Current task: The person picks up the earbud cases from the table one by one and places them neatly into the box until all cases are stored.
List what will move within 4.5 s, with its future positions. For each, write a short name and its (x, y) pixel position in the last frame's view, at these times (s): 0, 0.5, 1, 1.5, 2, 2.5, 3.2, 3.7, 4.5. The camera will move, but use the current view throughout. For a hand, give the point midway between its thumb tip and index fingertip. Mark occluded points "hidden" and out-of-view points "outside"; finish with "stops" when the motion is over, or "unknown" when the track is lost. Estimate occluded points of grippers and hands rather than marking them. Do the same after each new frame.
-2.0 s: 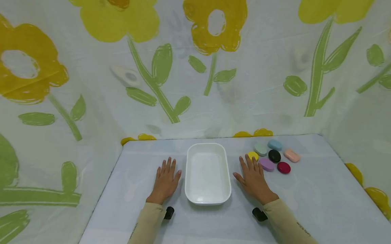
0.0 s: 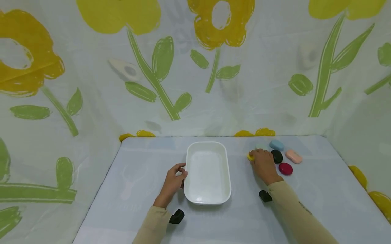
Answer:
yellow round earbud case: (252, 157) (251, 157) (245, 150) (221, 150) (207, 156) (203, 160) stops
right hand: (250, 160) (248, 160) (242, 151) (217, 152) (203, 158) (202, 157) (237, 150) (264, 160) (265, 165)

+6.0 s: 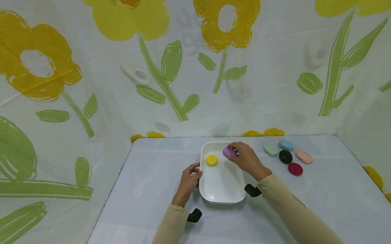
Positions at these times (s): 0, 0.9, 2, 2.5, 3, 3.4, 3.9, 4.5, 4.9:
purple oval earbud case: (230, 152) (223, 157) stops
crimson round earbud case: (295, 169) (295, 169) hidden (295, 167) (295, 168) (294, 169) (288, 172) (281, 176) (274, 177)
right hand: (227, 153) (222, 156) (274, 159) (293, 166) (294, 169) (292, 170) (286, 174) (279, 177) (272, 178)

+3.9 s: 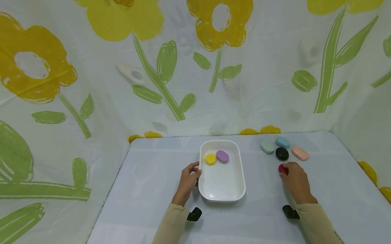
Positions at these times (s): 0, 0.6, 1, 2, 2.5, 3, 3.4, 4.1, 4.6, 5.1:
crimson round earbud case: (284, 169) (278, 173) (271, 174) (234, 156) (219, 165) (215, 166) (213, 170) stops
right hand: (283, 171) (276, 175) (268, 175) (231, 158) (215, 166) (212, 168) (215, 163) (263, 152) (279, 153) (279, 153)

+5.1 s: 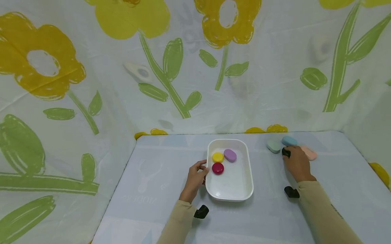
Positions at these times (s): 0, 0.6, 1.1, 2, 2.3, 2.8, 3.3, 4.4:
black oval earbud case: (287, 152) (285, 156) (284, 160) (269, 158) (253, 154) (235, 160) (232, 163) (234, 170)
right hand: (285, 153) (284, 156) (282, 161) (266, 159) (250, 155) (231, 161) (228, 165) (271, 148)

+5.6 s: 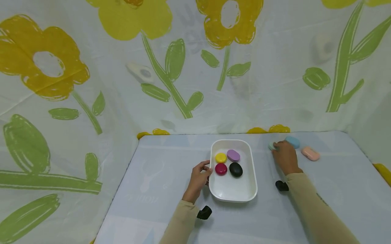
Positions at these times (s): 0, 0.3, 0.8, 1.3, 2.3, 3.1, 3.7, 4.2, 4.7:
mint green earbud case: (275, 146) (274, 148) (274, 153) (272, 157) (233, 168) (223, 185) (223, 188) stops
right hand: (274, 148) (273, 150) (273, 154) (272, 158) (232, 169) (222, 183) (250, 168) (287, 157) (305, 152)

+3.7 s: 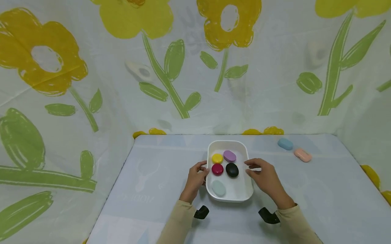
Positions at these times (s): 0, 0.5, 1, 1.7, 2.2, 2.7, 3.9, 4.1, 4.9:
peach pink earbud case: (302, 155) (302, 155) (303, 155) (301, 154) (301, 155) (299, 156) (295, 163) (294, 164) (288, 168)
right hand: (246, 168) (281, 158) (298, 153) (303, 155) (302, 156) (301, 159) (297, 167) (296, 168) (290, 172)

